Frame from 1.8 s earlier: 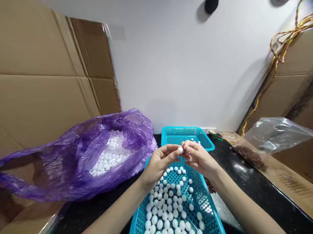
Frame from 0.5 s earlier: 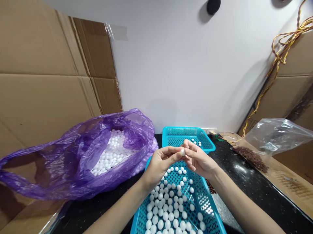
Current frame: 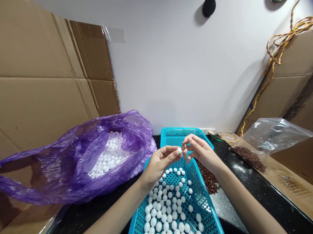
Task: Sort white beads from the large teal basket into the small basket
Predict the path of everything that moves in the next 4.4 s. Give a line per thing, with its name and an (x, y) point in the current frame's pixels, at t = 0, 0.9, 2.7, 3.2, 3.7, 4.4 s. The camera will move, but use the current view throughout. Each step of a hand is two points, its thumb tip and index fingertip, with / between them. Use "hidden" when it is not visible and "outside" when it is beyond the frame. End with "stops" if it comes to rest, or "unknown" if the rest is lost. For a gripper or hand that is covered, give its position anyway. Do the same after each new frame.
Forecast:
left hand: (179, 152)/(180, 150) (176, 150)/(177, 148) (166, 183)/(168, 185) (169, 178)/(166, 178) (167, 179)/(165, 178) (170, 179)/(169, 176)
right hand: (187, 139)/(184, 145) (180, 152)/(175, 149) (205, 162)/(203, 165) (202, 167)/(201, 168) (202, 173)/(202, 176) (201, 174)/(201, 176)

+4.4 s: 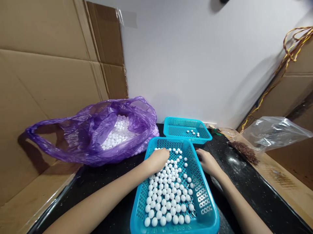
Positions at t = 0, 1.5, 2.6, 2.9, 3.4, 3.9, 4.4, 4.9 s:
left hand: (167, 160)/(167, 158) (189, 154)/(195, 154) (190, 151)/(193, 153) (190, 152)/(193, 153) (190, 153)/(192, 151) (192, 157)/(194, 154) (191, 158)/(193, 155) (192, 155)/(192, 152)
right hand: (195, 159)/(195, 161) (197, 160)/(199, 158) (199, 154)/(198, 153) (197, 155)/(197, 151) (199, 157)/(199, 156) (198, 158)/(196, 158) (197, 160)/(193, 161) (196, 159)/(197, 153)

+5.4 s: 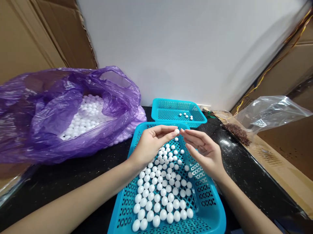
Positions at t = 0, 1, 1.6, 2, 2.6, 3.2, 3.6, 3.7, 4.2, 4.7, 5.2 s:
white bead: (177, 131) (180, 133) (164, 110) (163, 113) (162, 118) stops
left hand: (179, 133)/(178, 129) (181, 135)/(181, 130) (165, 113)/(165, 106) (165, 130)/(170, 128) (160, 155)/(160, 155) (177, 160)/(174, 160) (172, 157)/(168, 158) (172, 156)/(168, 158) (174, 156)/(169, 158) (172, 157)/(170, 156) (174, 155)/(171, 156)
right hand: (188, 147)/(187, 132) (189, 147)/(189, 133) (202, 128)/(201, 126) (197, 136)/(195, 137) (191, 138)/(190, 140) (194, 136)/(193, 137) (191, 139)/(189, 138) (191, 139)/(188, 137) (191, 138)/(189, 139) (192, 137)/(191, 137) (197, 128)/(196, 126)

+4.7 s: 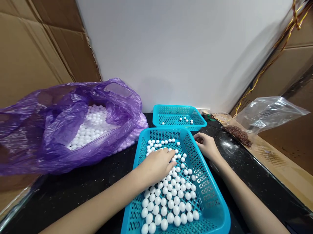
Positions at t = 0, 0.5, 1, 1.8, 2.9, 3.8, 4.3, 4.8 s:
left hand: (175, 162)/(173, 160) (177, 160)/(174, 160) (185, 147)/(185, 148) (186, 151)/(186, 149) (184, 150)/(184, 149) stops
right hand: (194, 141)/(192, 141) (198, 132)/(196, 130) (192, 142)/(194, 139) (191, 145)/(193, 144) (190, 148)/(192, 147) (190, 151)/(191, 150) (190, 151)/(190, 150) (190, 148)/(191, 148)

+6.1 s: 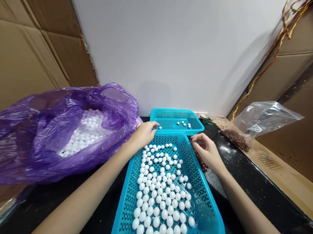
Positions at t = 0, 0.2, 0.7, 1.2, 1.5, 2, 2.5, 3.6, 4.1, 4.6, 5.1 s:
white bead: hidden hidden hidden hidden hidden hidden (182, 144) (185, 149) stops
left hand: (155, 130)/(160, 126) (162, 142)/(164, 141) (161, 161)/(164, 160) (171, 162)/(167, 162) (171, 162)/(169, 159) (168, 159)/(168, 159) (184, 145)/(181, 146) (188, 152)/(183, 149) (187, 152)/(182, 149) stops
right hand: (194, 142)/(193, 143) (193, 146)/(192, 146) (193, 153)/(192, 154) (193, 151)/(192, 152) (194, 146)/(193, 148) (195, 140)/(195, 140) (188, 147)/(186, 143) (190, 144)/(187, 146) (188, 146)/(186, 146) (193, 143)/(184, 143) (192, 142)/(184, 144)

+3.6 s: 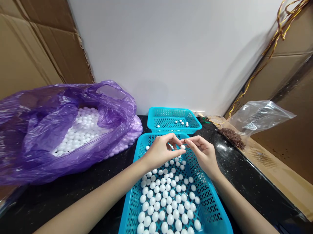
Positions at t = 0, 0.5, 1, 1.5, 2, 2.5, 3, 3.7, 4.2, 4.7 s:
white bead: (183, 148) (182, 147) (181, 146) (181, 146) (179, 146) (179, 146) (180, 147) (167, 132) (154, 126) (158, 120)
left hand: (186, 150)/(181, 147) (185, 150)/(180, 147) (185, 148)/(182, 147) (184, 148)/(182, 147) (184, 147)/(180, 146) (182, 148)/(179, 147) (182, 148)/(179, 147) (169, 134)/(168, 133) (154, 128)/(155, 127) (154, 129)/(156, 125)
right hand: (188, 142)/(185, 144) (186, 144)/(184, 144) (191, 141)/(182, 142) (190, 140)/(182, 142) (189, 141)/(181, 143) (187, 142)/(181, 145) (189, 139)/(180, 143) (196, 134)/(189, 134) (192, 137)/(190, 137) (193, 137)/(191, 136)

